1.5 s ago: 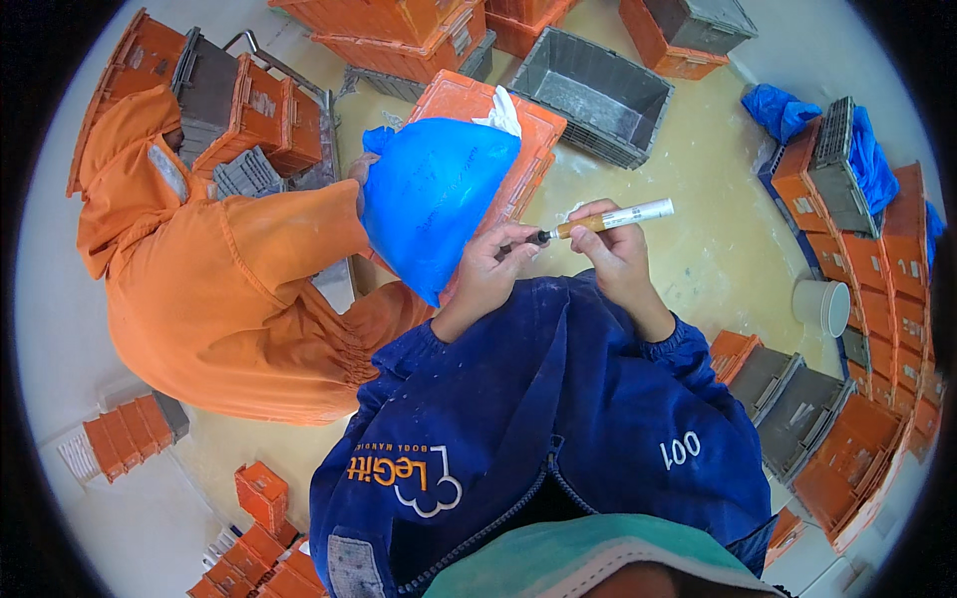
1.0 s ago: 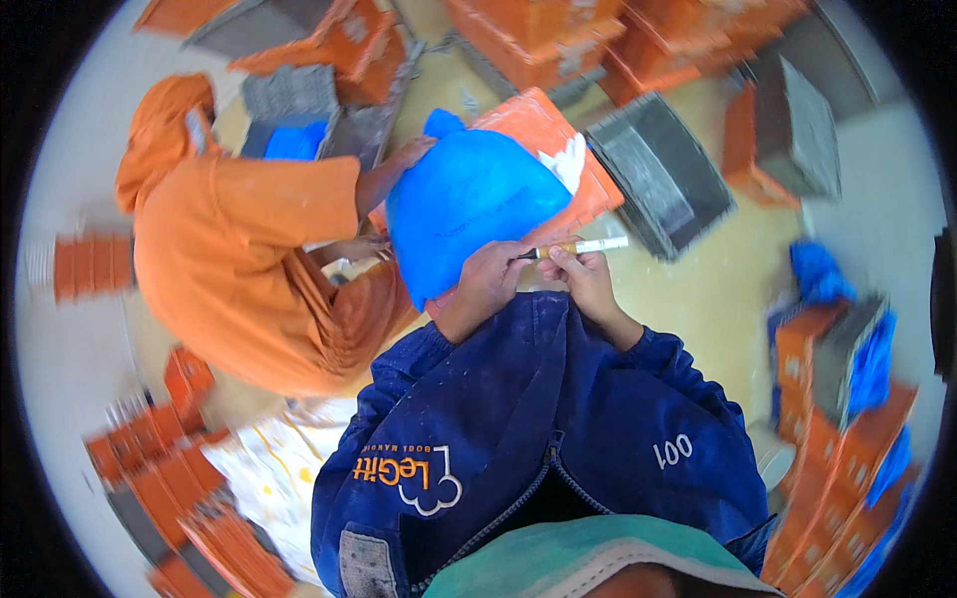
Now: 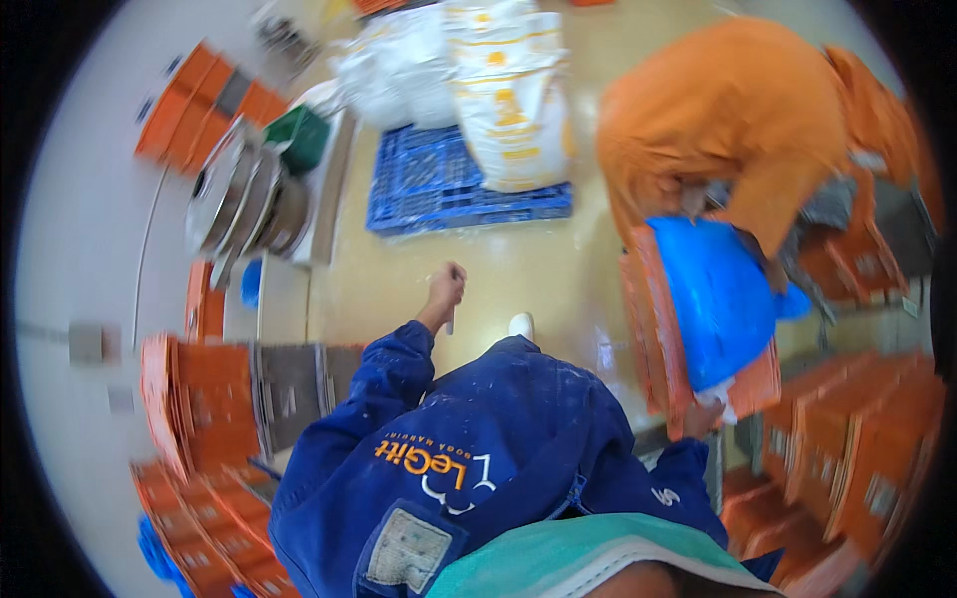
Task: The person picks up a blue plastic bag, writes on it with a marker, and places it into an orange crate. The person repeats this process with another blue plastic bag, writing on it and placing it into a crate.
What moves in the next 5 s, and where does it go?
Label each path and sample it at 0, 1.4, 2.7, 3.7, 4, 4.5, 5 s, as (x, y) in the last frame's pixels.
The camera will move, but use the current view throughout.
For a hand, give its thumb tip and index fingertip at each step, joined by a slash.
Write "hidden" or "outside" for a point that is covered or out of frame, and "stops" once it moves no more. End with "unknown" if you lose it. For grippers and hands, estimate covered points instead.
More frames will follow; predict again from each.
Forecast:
marker pen: (452, 311) (518, 223) hidden hidden hidden hidden hidden
crumpled white glove: (718, 396) (522, 191) hidden hidden hidden hidden (561, 563)
orange crate: (615, 585) (615, 585) (615, 585) (615, 585) (615, 585) (615, 585) (580, 588)
left hand: (459, 268)/(464, 277) (521, 218)/(525, 210) (531, 166)/(530, 163) (587, 365)/(590, 364) (645, 458)/(649, 456) (542, 432)/(536, 415) (568, 545)/(576, 541)
right hand: (700, 400)/(708, 400) (593, 227)/(595, 222) (529, 362)/(530, 366) (485, 499)/(483, 499) (512, 541)/(511, 539) outside outside

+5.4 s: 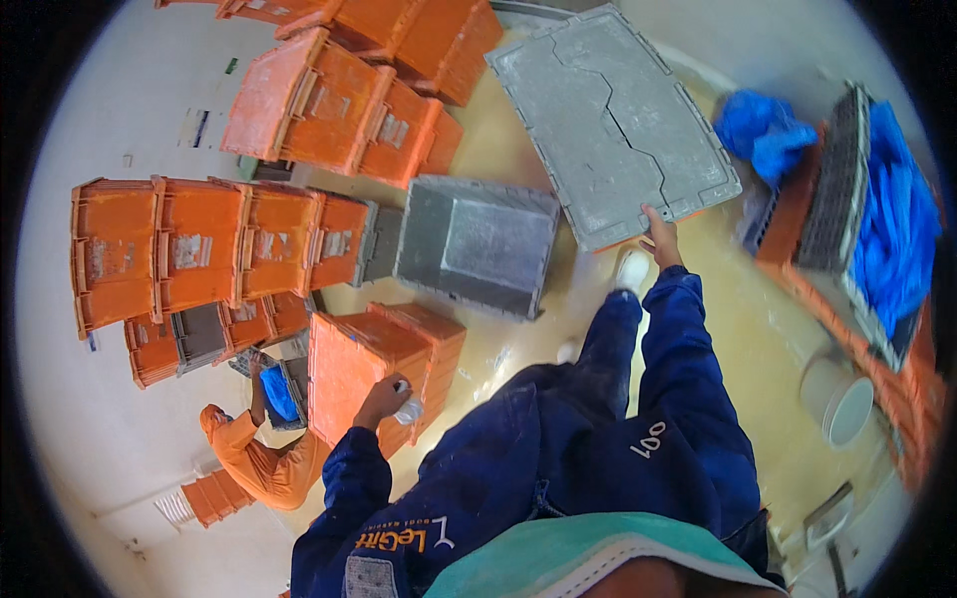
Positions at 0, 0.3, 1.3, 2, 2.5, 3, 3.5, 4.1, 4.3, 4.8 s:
marker pen: hidden hidden hidden hidden (359, 460) (311, 469) (336, 459) (354, 430) (339, 431) (310, 466)
crumpled white glove: (408, 410) (393, 510) (374, 549) (373, 497) (360, 443) (305, 453) (337, 443) (346, 412) (330, 415) (307, 452)
grey lidded crate: (613, 127) (641, 237) (557, 449) (537, 456) stops
orange crate: hidden hidden (522, 402) (500, 408) stops
orange crate with flap lid: (359, 377) (359, 377) (359, 377) (359, 377) (369, 387) (336, 412) (344, 399) (363, 384) stops
filled blue plastic bag: hidden hidden hidden hidden hidden (375, 398) (375, 398) (374, 400) (355, 404) (330, 448)
left hand: (409, 395)/(406, 389) (394, 498)/(394, 498) (381, 539)/(381, 534) (366, 490)/(365, 485) (353, 436)/(358, 437) (304, 445)/(304, 446) (332, 431)/(338, 430) (336, 407)/(344, 403) (335, 420)/(334, 416) (301, 435)/(308, 436)
right hand: (644, 207)/(650, 219) (630, 329)/(631, 333) (546, 494)/(551, 483) (440, 494)/(448, 489) (372, 470)/(377, 465) (372, 475)/(365, 470) (370, 452)/(380, 447) (378, 388)/(394, 380) (358, 410)/(362, 404) (316, 491)/(317, 487)

